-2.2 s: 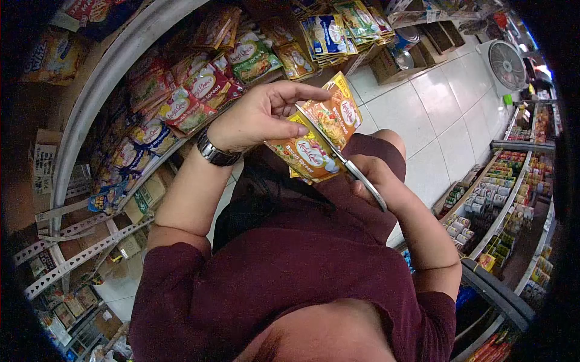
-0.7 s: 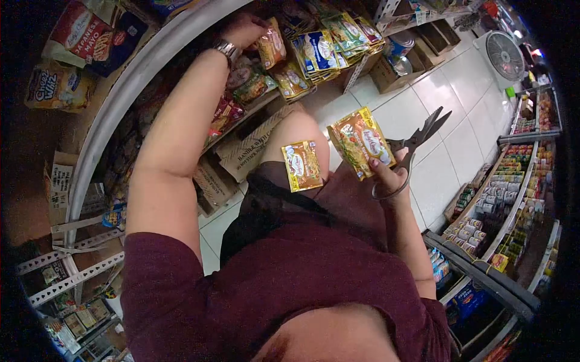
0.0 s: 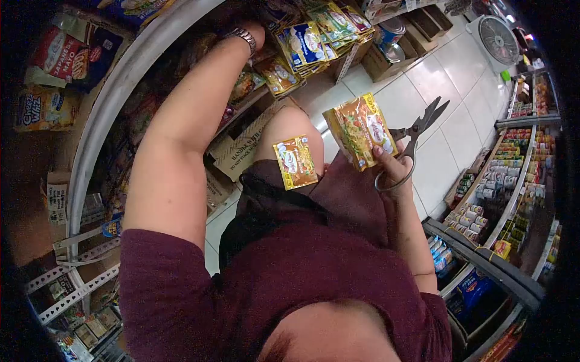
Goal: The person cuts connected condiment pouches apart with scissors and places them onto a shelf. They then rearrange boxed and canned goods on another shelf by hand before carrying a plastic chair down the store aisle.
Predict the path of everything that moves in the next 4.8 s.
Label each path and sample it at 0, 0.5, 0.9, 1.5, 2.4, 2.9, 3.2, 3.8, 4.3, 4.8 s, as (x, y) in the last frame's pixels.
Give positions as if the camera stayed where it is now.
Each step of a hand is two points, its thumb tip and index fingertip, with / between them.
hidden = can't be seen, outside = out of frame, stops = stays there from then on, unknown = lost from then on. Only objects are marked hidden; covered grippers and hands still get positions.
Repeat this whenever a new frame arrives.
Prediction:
metal scissors: (412, 133) (402, 120) (386, 142) (361, 169) (356, 167) (348, 165) (350, 169) (347, 172) (349, 168) (345, 172)
pair of yellow-orange condiment pouches: (360, 132) (331, 139) (301, 124) (297, 121) (298, 124) (298, 130) (297, 137) (303, 143) (297, 139) (304, 147)
left hand: (257, 32)/(254, 30) (329, 124)/(332, 120) (292, 107)/(295, 103) (281, 108)/(286, 96) (286, 112)/(291, 103) (290, 119)/(296, 102) (285, 122)/(292, 99) (291, 133)/(306, 98) (289, 134)/(302, 97) unknown
right hand: (374, 148)/(378, 137) (368, 137)/(362, 127) (379, 155)/(381, 160) (364, 191)/(360, 181) (353, 196)/(366, 184) (346, 195)/(357, 184) (348, 197)/(361, 187) (340, 195)/(346, 181) (353, 196)/(356, 187) (337, 197)/(339, 184)

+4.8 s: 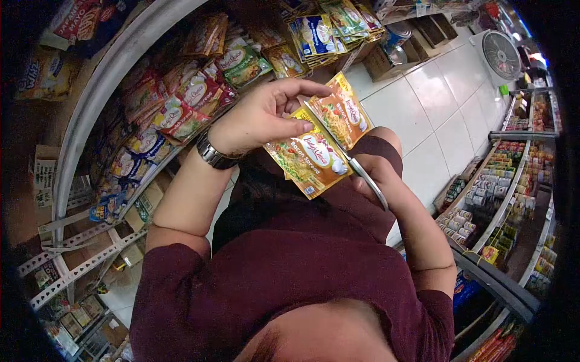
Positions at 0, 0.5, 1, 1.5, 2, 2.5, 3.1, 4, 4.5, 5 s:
metal scissors: (353, 163) (352, 163) (352, 164) (404, 121) (374, 121) (407, 134) (402, 132) (345, 56) (350, 55) (374, 60)
pair of yellow-orange condiment pouches: (318, 133) (323, 141) (324, 150) (327, 144) (315, 149) (274, 54) (282, 56) hidden hidden hidden
right hand: (345, 186)/(344, 175) (352, 187)/(343, 174) (360, 190)/(345, 180) (363, 136)/(372, 132) (346, 151)/(354, 143) (381, 147)/(383, 143) (375, 146)/(376, 143) (321, 52)/(324, 51) (324, 54)/(325, 51) (349, 60)/(351, 61)

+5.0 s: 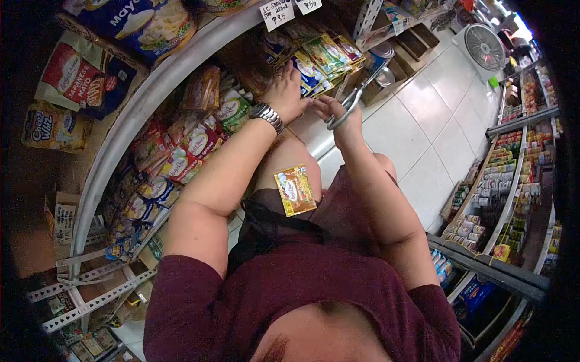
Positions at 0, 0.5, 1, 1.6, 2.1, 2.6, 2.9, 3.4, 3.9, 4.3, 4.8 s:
metal scissors: (355, 94) (378, 131) (379, 130) (329, 157) (336, 155) (325, 159) (348, 140) (368, 164) (354, 203) (348, 199) (349, 198)
pair of yellow-orange condiment pouches: (295, 190) (295, 190) (295, 190) (296, 191) (292, 192) (297, 185) (298, 184) (296, 169) stops
left hand: (309, 97)/(299, 66) (312, 94)/(305, 61) (305, 113)/(295, 81) (289, 184)/(285, 168) (298, 188)/(287, 167) (287, 174)/(285, 170) (292, 177)/(294, 165) (285, 172)/(293, 147) (290, 170)/(298, 140) stops
right hand: (332, 99)/(335, 99) (357, 136)/(358, 135) (360, 136)/(360, 137) (317, 176)/(322, 172) (317, 185)/(319, 176) (303, 192)/(313, 175) (321, 171)/(332, 159) (363, 177)/(366, 173) (358, 224)/(355, 213) (355, 219)/(352, 211) (357, 217)/(353, 210)

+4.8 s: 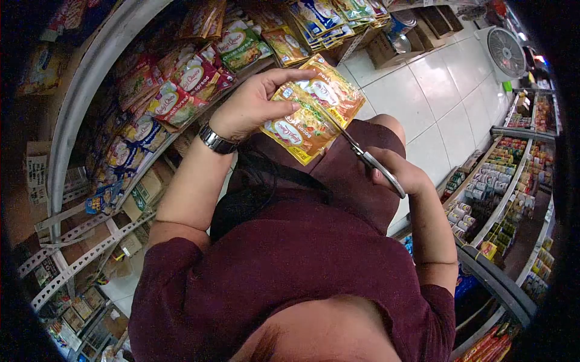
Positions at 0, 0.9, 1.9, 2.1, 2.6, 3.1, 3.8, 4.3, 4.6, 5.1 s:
metal scissors: (362, 154) (359, 155) (352, 152) (350, 150) (354, 154) (344, 151) (342, 149) (394, 108) (355, 109) (346, 103)
pair of yellow-orange condiment pouches: (313, 110) (307, 107) (315, 116) (313, 115) (309, 113) (310, 116) (315, 123) (315, 138) (308, 131) (311, 135)
left hand: (303, 108)/(316, 77) (299, 108)/(314, 74) (305, 107)/(318, 83) (303, 107)/(316, 79) (301, 109)/(318, 83) (304, 116)/(320, 86) (311, 123)/(327, 91) (312, 132)/(330, 106) (305, 119)/(316, 98) (310, 123)/(316, 97)
right hand: (372, 177)/(363, 169) (357, 176)/(371, 174) (351, 174)/(358, 171) (347, 171)/(353, 168) (357, 172)/(365, 184) (346, 170)/(351, 172) (349, 170)/(349, 169) (365, 128)/(370, 118) (335, 126)/(346, 118) (316, 132)/(330, 120)

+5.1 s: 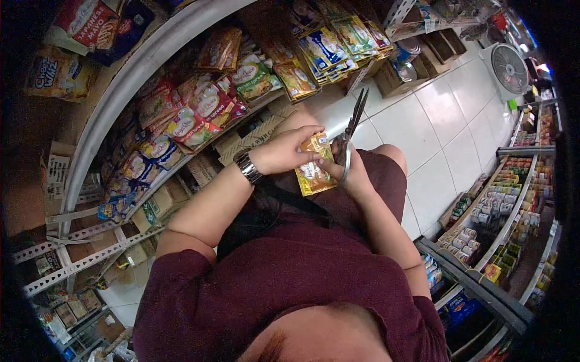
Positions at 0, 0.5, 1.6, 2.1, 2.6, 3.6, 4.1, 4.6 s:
metal scissors: (347, 136) (366, 137) (361, 135) (358, 141) (366, 139) (364, 154) (404, 144) (405, 140)
pair of yellow-orange condiment pouches: (314, 165) (280, 41) hidden hidden hidden hidden hidden hidden
folded strip of yellow-orange condiment pouches: (219, 49) hidden hidden (213, 39) (325, 150) (349, 134) (364, 156) (350, 153)
left hand: (314, 154)/(320, 130) (281, 19)/(279, 11) (277, 39)/(265, 16) (225, 48)/(193, 27) (319, 169)/(324, 128) (333, 141)/(338, 130) (334, 161)/(332, 120) (315, 138)/(320, 138)
right hand: (319, 162)/(332, 151) (345, 145)/(351, 146) (339, 148)/(343, 146) (340, 151)/(344, 148) (333, 160)/(341, 151) (343, 161)/(361, 133) (375, 159)/(361, 142) (373, 158)/(366, 147)

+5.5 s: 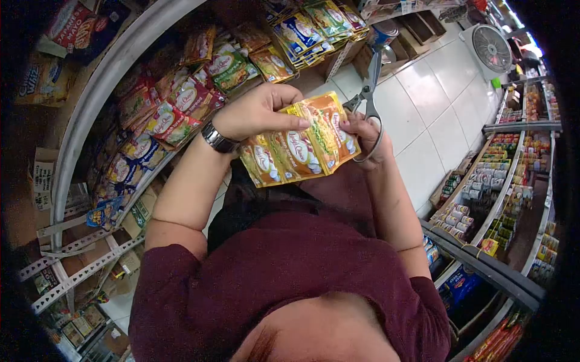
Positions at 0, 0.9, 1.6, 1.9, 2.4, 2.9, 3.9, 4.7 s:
metal scissors: (367, 92) (339, 160) (337, 159) (335, 158) (334, 159) (331, 158) (329, 159) (335, 141)
folded strip of yellow-orange condiment pouches: (299, 143) (285, 115) (285, 114) (284, 119) (281, 129) (294, 126) (298, 131) (295, 134)
left hand: (307, 126)/(308, 122) (279, 98)/(284, 92) (280, 99)/(286, 93) (282, 102)/(288, 96) (279, 103)/(276, 97) (283, 120)/(296, 94) (292, 127)/(308, 101) (292, 119)/(302, 102)
right hand: (341, 114)/(330, 112) (345, 182)/(339, 176) (338, 181)/(343, 176) (332, 181)/(343, 176) (331, 179)/(343, 175) (329, 177)/(337, 176) (325, 177)/(335, 176) (311, 161)/(312, 147)

